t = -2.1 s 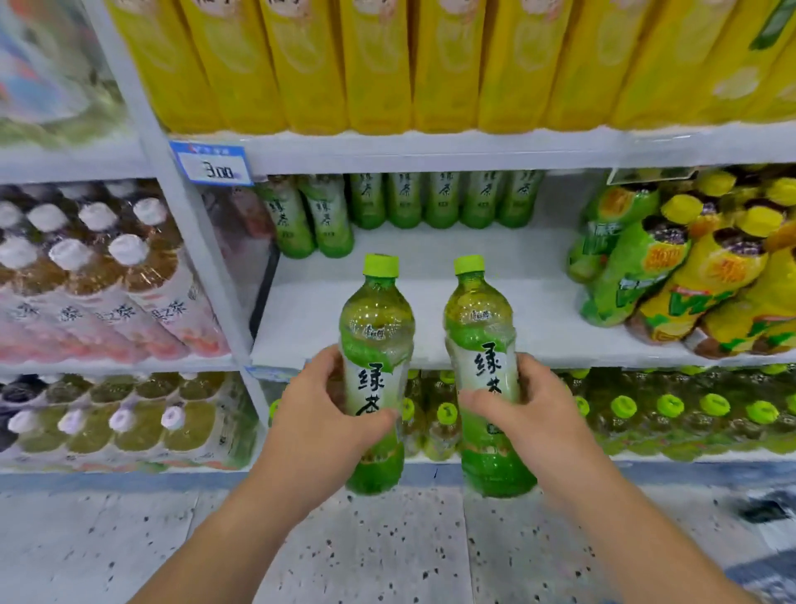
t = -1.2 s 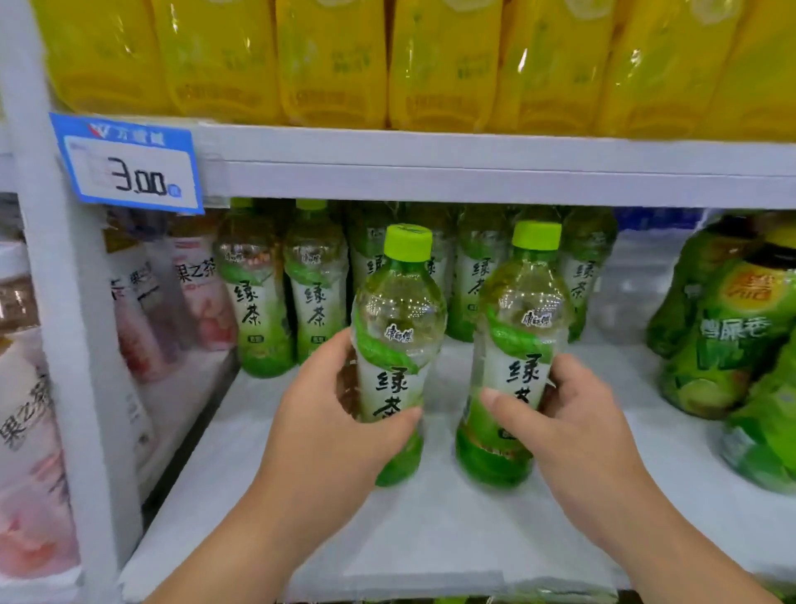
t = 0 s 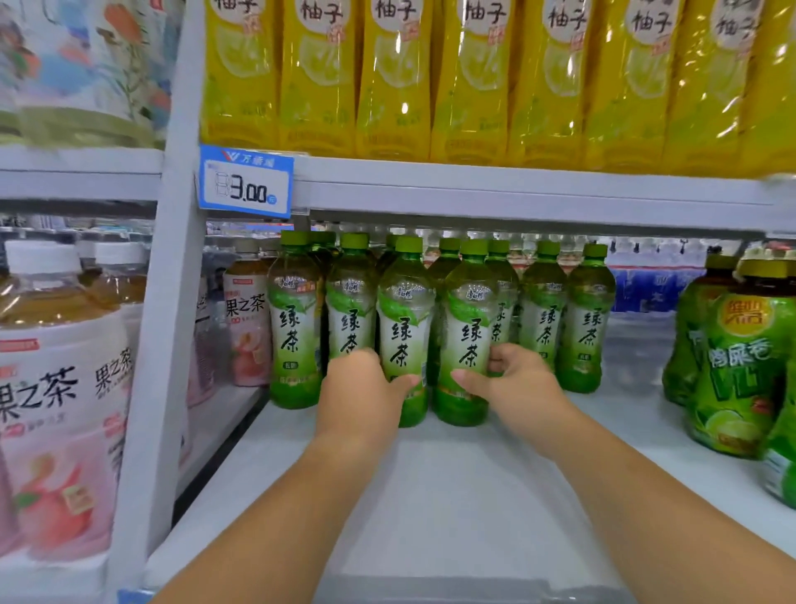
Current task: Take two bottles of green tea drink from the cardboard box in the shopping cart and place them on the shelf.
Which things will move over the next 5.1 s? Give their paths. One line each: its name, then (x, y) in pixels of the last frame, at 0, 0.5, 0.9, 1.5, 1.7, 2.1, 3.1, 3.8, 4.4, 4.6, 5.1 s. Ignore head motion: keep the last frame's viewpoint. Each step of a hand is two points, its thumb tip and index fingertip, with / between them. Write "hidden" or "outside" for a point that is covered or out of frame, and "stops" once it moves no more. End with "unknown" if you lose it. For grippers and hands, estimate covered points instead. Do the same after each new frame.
green tea bottle: (404, 330) (407, 324) (405, 324) (402, 322) (402, 323) (404, 320) (413, 314) stops
green tea bottle: (469, 333) (462, 327) (458, 327) (455, 325) (455, 325) (455, 324) (461, 342) stops
right hand: (452, 372)/(468, 356) (460, 374)/(461, 352) (457, 376)/(461, 354) (451, 373)/(462, 351) (452, 371)/(464, 349) (454, 367)/(472, 346) (479, 404)/(480, 395) unknown

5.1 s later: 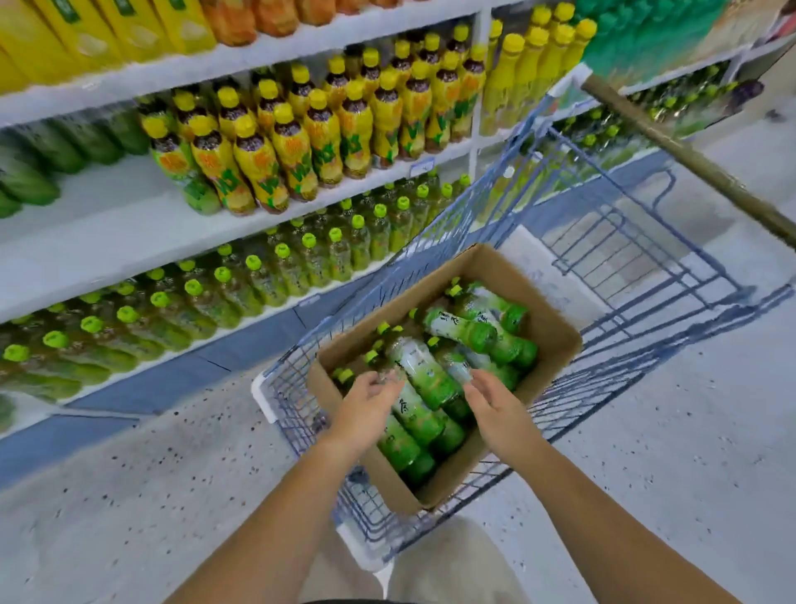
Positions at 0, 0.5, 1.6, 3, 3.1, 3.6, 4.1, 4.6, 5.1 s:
green tea bottle: (410, 405) (403, 392) (417, 380) outside outside outside (13, 187) (27, 163) (35, 144)
green tea bottle: (423, 367) (414, 363) (452, 371) (3, 316) (12, 282) (70, 212) (88, 178) (91, 152) (87, 135)
left hand: (404, 373)/(380, 370) (408, 390)/(398, 391) (435, 382)/(415, 388) outside outside (28, 249)/outside (58, 206)/(30, 193) (65, 196)/(50, 190) (64, 171)/(56, 177)
right hand: (465, 382)/(468, 365) (423, 380)/(434, 363) (442, 383)/(451, 374) (24, 339)/(31, 307) (37, 308)/(40, 278) (89, 242)/(82, 221) (105, 210)/(98, 188) (114, 194)/(115, 176) (109, 174)/(107, 155)

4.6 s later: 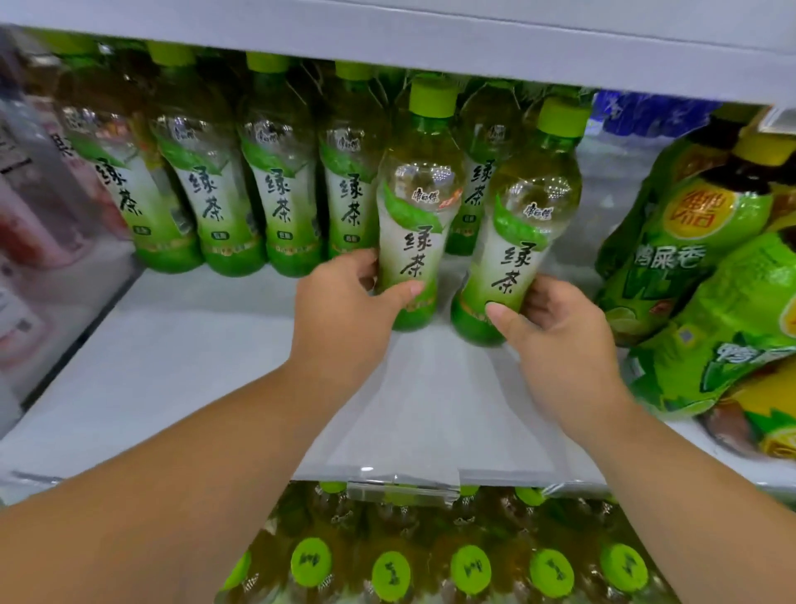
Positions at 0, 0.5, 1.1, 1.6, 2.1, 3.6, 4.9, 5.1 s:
green tea bottle: (418, 209) (425, 193) (415, 192) (412, 191) (413, 195) (413, 230) stops
green tea bottle: (519, 227) (506, 200) (493, 192) (494, 191) (493, 194) (492, 218) stops
left hand: (420, 281)/(403, 263) (427, 243)/(404, 247) (432, 234)/(399, 236) (429, 234)/(408, 243) (409, 243)/(407, 248) unknown
right hand: (489, 306)/(502, 277) (478, 270)/(495, 242) (473, 259)/(485, 232) stops

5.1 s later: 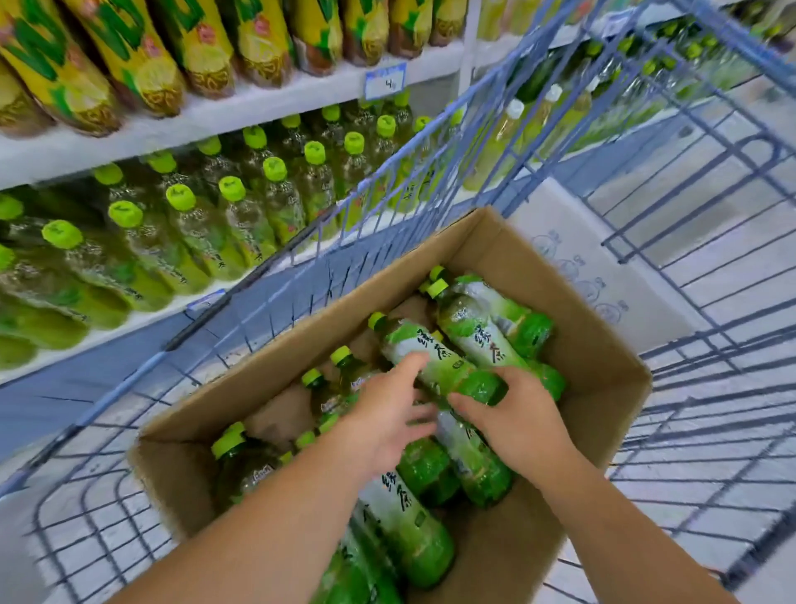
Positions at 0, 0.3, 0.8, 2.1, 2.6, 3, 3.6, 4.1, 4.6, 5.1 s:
green tea bottle: (435, 359) (431, 398) (378, 411) outside hidden outside outside outside outside outside
green tea bottle: (488, 340) (488, 340) (480, 341) (140, 439) outside outside outside outside outside outside
left hand: (432, 358)/(433, 375) (446, 352)/(430, 363) (409, 386)/(404, 376) outside unknown
right hand: (448, 396)/(470, 383) (460, 434)/(472, 429) (486, 354)/(519, 368) (123, 472)/(174, 423) outside outside outside outside outside outside

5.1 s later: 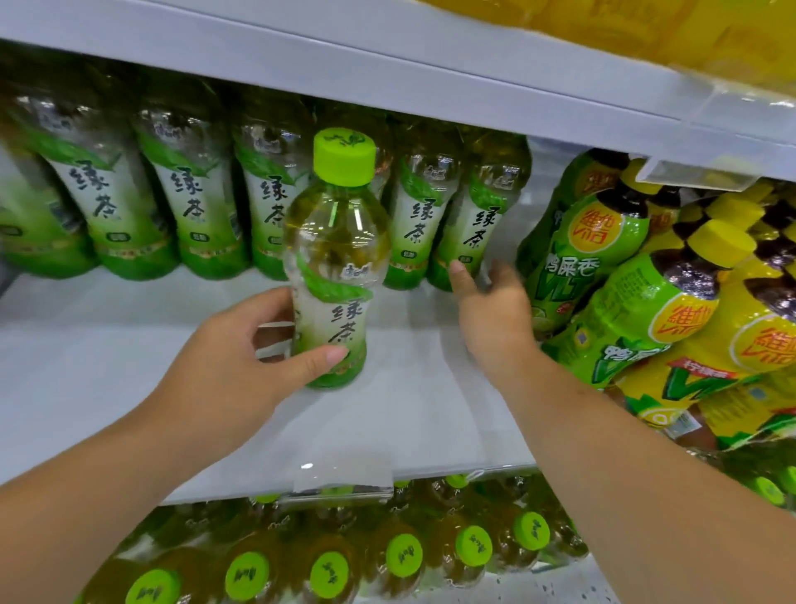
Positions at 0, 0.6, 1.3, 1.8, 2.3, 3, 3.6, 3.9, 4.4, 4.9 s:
green tea bottle: (336, 262) (241, 266) outside outside outside stops
left hand: (344, 355)/(338, 305) (210, 350)/(195, 304) outside outside outside unknown
right hand: (455, 263)/(471, 258) (223, 359)/(224, 301) outside outside/(51, 258) (68, 325)/(90, 291) unknown

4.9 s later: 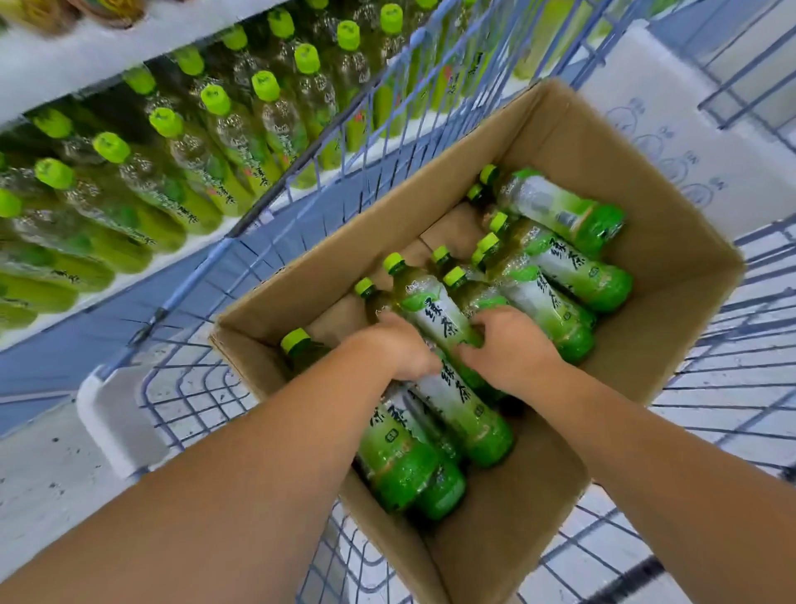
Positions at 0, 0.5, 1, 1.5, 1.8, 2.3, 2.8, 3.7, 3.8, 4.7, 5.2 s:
green tea bottle: (445, 389) (433, 358) (416, 354) (391, 359) (370, 360) (28, 464) hidden hidden hidden outside outside
green tea bottle: (438, 319) (445, 312) (440, 318) (429, 343) (434, 383) (517, 490) hidden hidden hidden outside outside
left hand: (436, 364)/(378, 309) (438, 336)/(384, 298) (435, 338)/(387, 299) (410, 354)/(364, 320) (394, 353)/(376, 312) (123, 418)/(178, 275) unknown
right hand: (453, 347)/(473, 326) (454, 346)/(474, 331) (438, 338)/(469, 343) (417, 377)/(441, 383) (418, 414)/(426, 403) outside/(465, 475) unknown

